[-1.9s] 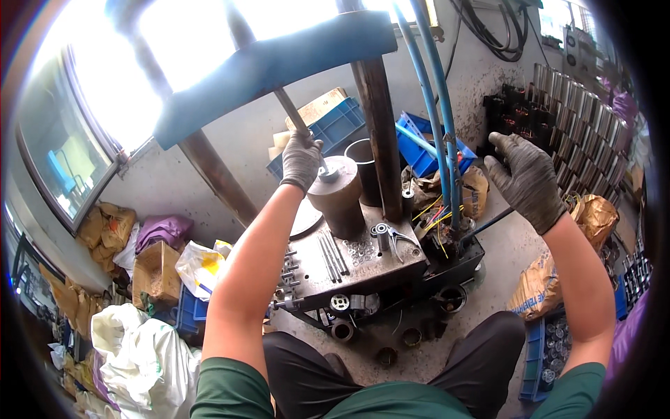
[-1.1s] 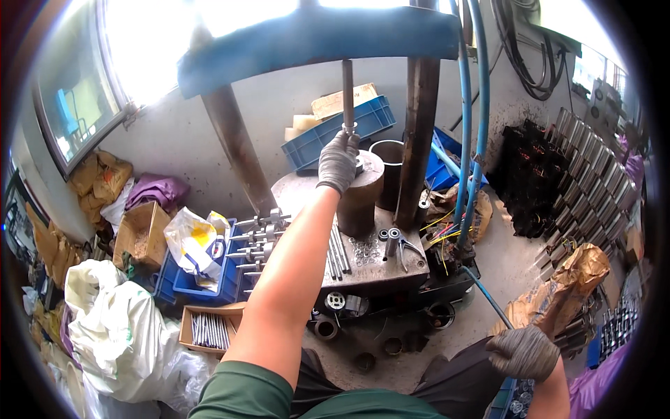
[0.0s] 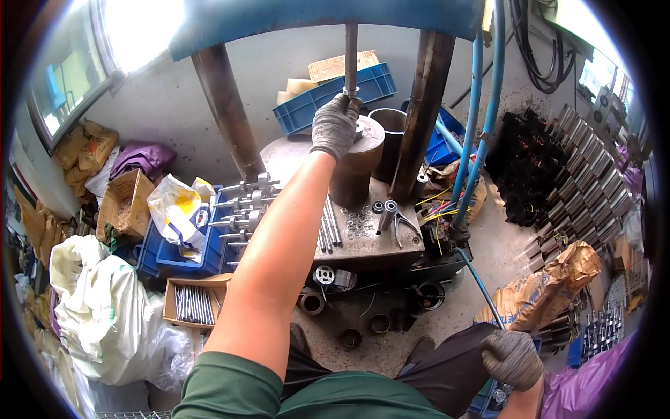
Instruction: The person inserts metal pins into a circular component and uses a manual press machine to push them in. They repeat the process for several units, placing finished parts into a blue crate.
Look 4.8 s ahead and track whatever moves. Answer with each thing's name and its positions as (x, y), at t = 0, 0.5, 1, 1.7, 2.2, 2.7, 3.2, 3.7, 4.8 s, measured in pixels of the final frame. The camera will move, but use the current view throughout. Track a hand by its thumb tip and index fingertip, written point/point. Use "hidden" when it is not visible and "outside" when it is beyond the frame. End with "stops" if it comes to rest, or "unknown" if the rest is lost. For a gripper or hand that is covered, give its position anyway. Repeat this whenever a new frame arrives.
blue press lever: (483, 289) (500, 250) (484, 277) (484, 288) (482, 288) (483, 285) (484, 285) (486, 282) (499, 254)
steel pressing sleeve tube: (351, 58) (348, 63) (355, 57) (355, 63) (355, 70) (353, 72) (354, 75) (354, 75) (369, 178)
left hand: (359, 100)/(357, 105) (358, 109)/(361, 106) (364, 110)/(362, 105) (365, 110)/(361, 105) (360, 97)/(360, 102) (359, 100)/(361, 107) (360, 102)/(362, 108) (359, 100)/(360, 102) (373, 219)/(382, 217)
right hand: (485, 354)/(486, 347) (551, 214)/(548, 203) (501, 328)/(498, 313) (485, 353)/(487, 342) (483, 356)/(485, 347) (489, 347)/(488, 338) (491, 347)/(490, 337) (501, 336)/(500, 324) (530, 235)/(537, 221)

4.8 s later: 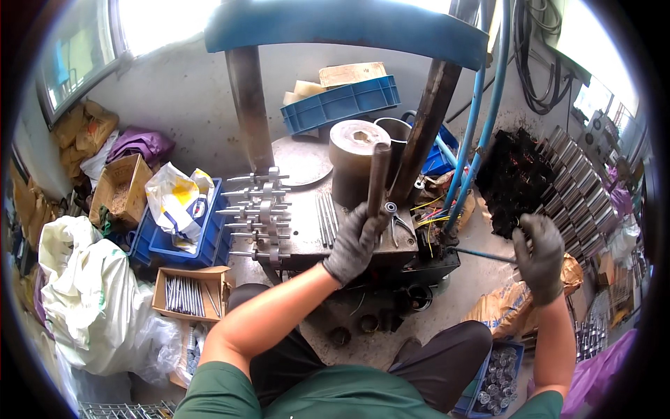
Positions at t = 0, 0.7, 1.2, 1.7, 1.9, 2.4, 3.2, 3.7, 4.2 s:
blue press lever: (489, 256) (486, 278) stops
steel pressing sleeve tube: (378, 178) (345, 231) stops
metal rotor with shaft: hidden (361, 294) (305, 273) (268, 248) stops
thin steel shaft: (320, 223) (320, 223) (320, 223) (320, 223) (320, 223) (321, 220) (377, 264) (384, 269) (378, 257)
small ball bearing: (390, 207) (390, 207) (390, 207) (390, 207) (390, 207) (392, 206) (386, 237) (389, 250) (385, 239)
left hand: (379, 216)/(386, 216) (355, 258)/(367, 273) (276, 254)/(288, 252) (245, 253)/(253, 255) (289, 259)/(292, 257) (326, 259)/(323, 244) (374, 293)/(380, 283) (379, 299)/(384, 290) (376, 284)/(380, 274)
right hand: (518, 236)/(525, 224) (389, 288)/(391, 279) (388, 288)/(388, 278) (396, 255)/(394, 245) (404, 229)/(403, 217) (392, 220)/(394, 205) (393, 245)/(388, 229) (399, 245)/(389, 243) (385, 259)/(378, 253)

